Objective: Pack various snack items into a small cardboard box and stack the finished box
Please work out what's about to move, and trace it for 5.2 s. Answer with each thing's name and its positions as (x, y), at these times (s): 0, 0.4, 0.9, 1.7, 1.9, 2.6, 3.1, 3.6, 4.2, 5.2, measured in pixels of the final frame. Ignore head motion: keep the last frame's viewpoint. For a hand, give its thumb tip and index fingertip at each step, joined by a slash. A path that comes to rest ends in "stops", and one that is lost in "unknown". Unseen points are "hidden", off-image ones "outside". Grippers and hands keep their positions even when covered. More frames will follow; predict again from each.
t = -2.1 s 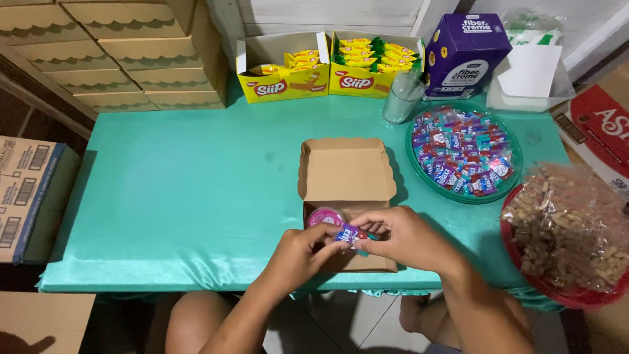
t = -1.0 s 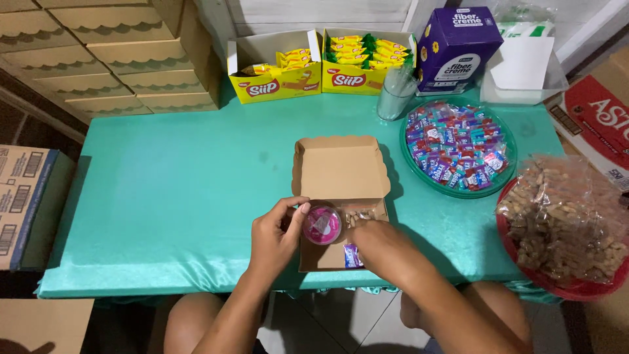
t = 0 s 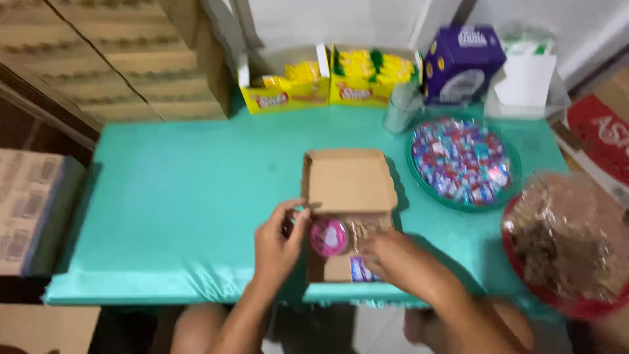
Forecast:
yellow Siip snack packet: (270, 81) (270, 81) (270, 81) (267, 67) (281, 64) (336, 225) (336, 228) (337, 225) (339, 226) (350, 267)
left hand: (305, 217)/(305, 206) (303, 210)/(298, 198) (306, 200)/(304, 195) (301, 199)/(299, 193) (290, 196)/(289, 188) (322, 231)/(324, 229) (323, 231)/(323, 237) (320, 232)/(319, 239) (321, 233)/(322, 237) (293, 212)/(296, 223)
right hand: (367, 265)/(361, 262) (323, 162)/(319, 153) (280, 77)/(276, 79) (276, 70)/(273, 58) (289, 73)/(287, 58) (359, 227)/(358, 219) (358, 229)/(357, 227) (364, 225)/(366, 225) (361, 229)/(362, 226) (361, 270)/(359, 253)

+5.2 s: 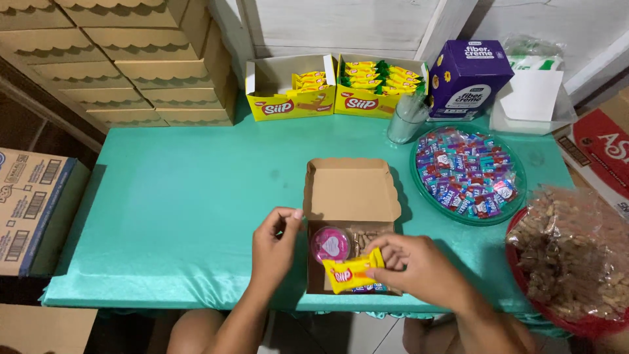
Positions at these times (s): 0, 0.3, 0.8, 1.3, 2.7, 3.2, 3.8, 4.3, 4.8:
yellow Siip snack packet: (354, 271) (352, 277) (339, 280) (334, 277) hidden hidden (343, 275) stops
white paper napkin: (530, 95) (530, 95) (530, 95) (530, 95) (530, 95) (532, 85) (547, 105) (371, 222) (351, 225)
left hand: (299, 214)/(302, 225) (296, 210)/(299, 212) (301, 211)/(301, 206) (305, 213)/(303, 207) unknown
right hand: (367, 275)/(365, 258) (359, 282)/(354, 264) (344, 275)/(348, 269) (339, 282)/(351, 281) (542, 77)/(557, 72) (562, 70)/(568, 66) (558, 99)/(549, 106) (412, 195)/(399, 175) (378, 214)/(381, 197)

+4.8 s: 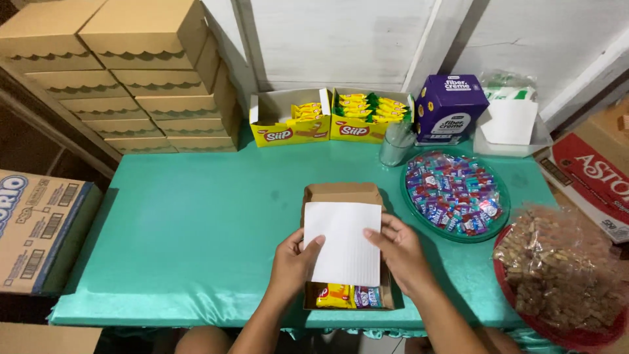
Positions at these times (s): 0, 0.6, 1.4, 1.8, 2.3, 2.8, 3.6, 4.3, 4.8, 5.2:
white paper napkin: (342, 243) (341, 240) (322, 244) (320, 244) (319, 243) (320, 245) (345, 254) (356, 270) (354, 268) (348, 250)
left hand: (321, 237)/(326, 232) (311, 238)/(321, 231) (304, 234)/(315, 225) (318, 245)/(317, 227) (312, 240)/(307, 223) (314, 244)/(306, 221) (335, 262)/(334, 243) (343, 277)/(347, 256) (336, 262)/(342, 268) (326, 253)/(326, 268)
right hand: (366, 231)/(369, 216) (373, 233)/(374, 225) (337, 263)/(327, 264) (334, 264)/(324, 265) (351, 260)/(345, 232) (358, 245)/(351, 247) (357, 249)/(356, 239) (361, 245)/(362, 246) (362, 244)/(360, 246) (372, 234)/(367, 223)

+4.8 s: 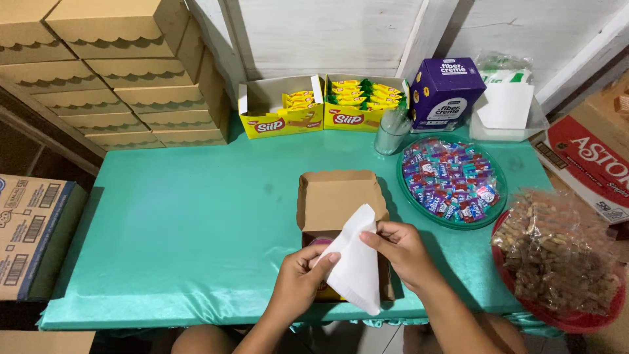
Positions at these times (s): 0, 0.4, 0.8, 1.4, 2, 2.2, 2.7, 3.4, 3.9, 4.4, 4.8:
white paper napkin: (354, 261) (348, 242) (348, 242) (338, 244) (333, 236) (332, 241) (331, 251) (321, 244) (320, 242) (315, 243) (315, 244)
left hand: (336, 255)/(342, 262) (325, 247)/(325, 262) (322, 245)/(328, 248) (320, 243)/(324, 247) (317, 241)/(322, 242) (316, 241)/(324, 244) (321, 248)/(328, 250) (304, 245)/(314, 261) (312, 238)/(322, 243) (306, 234)/(304, 258) (304, 233)/(298, 261)
right hand: (362, 236)/(359, 237) (372, 226)/(366, 214) (368, 225)/(366, 221) (361, 229)/(360, 216) (348, 239)/(355, 230) (349, 239)/(360, 236) (347, 252)/(344, 254) (336, 253)/(330, 233) (338, 245)/(333, 248) (335, 257)/(340, 226) (345, 248)/(343, 237)

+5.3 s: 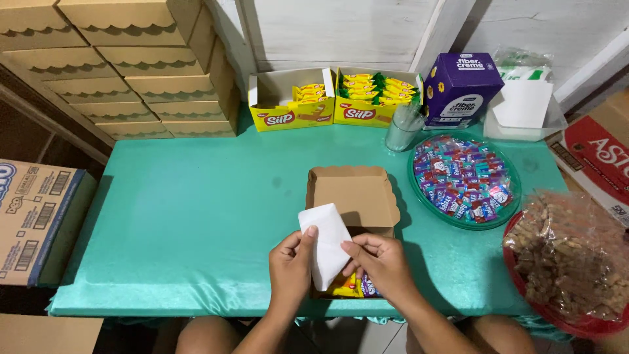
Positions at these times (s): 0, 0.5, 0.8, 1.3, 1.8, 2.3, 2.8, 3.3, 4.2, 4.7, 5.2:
white paper napkin: (325, 243) (324, 243) (325, 247) (326, 233) (322, 238) (323, 241) (332, 247) (339, 245) (342, 239) (360, 227) (359, 240)
left hand: (312, 230)/(318, 249) (317, 232)/(325, 234) (319, 231)/(325, 232) (322, 239)/(328, 227) (332, 241)/(325, 232) (327, 238)/(325, 239) (340, 248)/(339, 241) (340, 248)/(337, 233) (329, 238)/(336, 234) (324, 236)/(318, 217) (302, 222)/(299, 211)
right hand: (344, 245)/(340, 252) (353, 241)/(346, 235) (346, 255)/(334, 249) (354, 245)/(353, 241) (344, 250)/(345, 249) (345, 251)/(347, 239) (350, 246)/(346, 241) (358, 236)/(354, 238) (357, 240)/(354, 229) (375, 232)/(375, 220) (368, 243)/(366, 229)

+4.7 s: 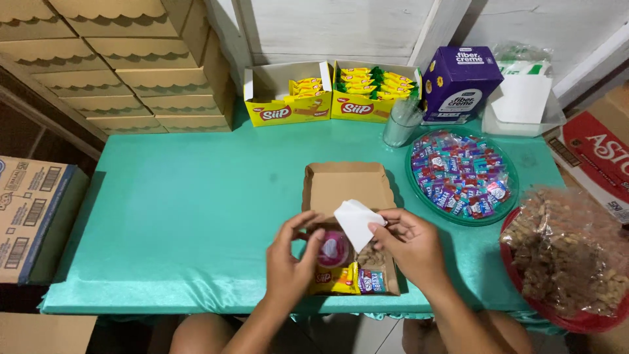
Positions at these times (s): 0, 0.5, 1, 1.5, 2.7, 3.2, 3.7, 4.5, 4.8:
small brown cardboard box with hinged lid: (350, 235) (350, 235) (350, 235) (350, 235) (354, 239) (356, 255) (354, 265) (355, 262) (353, 253)
white paper napkin: (358, 223) (356, 237) (347, 240) (353, 246) (353, 246) (353, 246) hidden hidden hidden
left hand: (321, 233)/(315, 213) (298, 218)/(296, 207) (304, 220)/(301, 206) (306, 218)/(301, 204) (307, 222)/(307, 196) (295, 242)/(312, 221) (312, 251)/(318, 241) (316, 252)/(304, 258) (318, 250)/(316, 245)
right hand: (372, 229)/(372, 216) (365, 239)/(363, 226) (351, 242)/(347, 225) (351, 240)/(354, 222) (394, 215)/(392, 195) (407, 248)/(392, 220) (396, 251)/(389, 243) (385, 258)/(383, 260) (384, 245)/(371, 239)

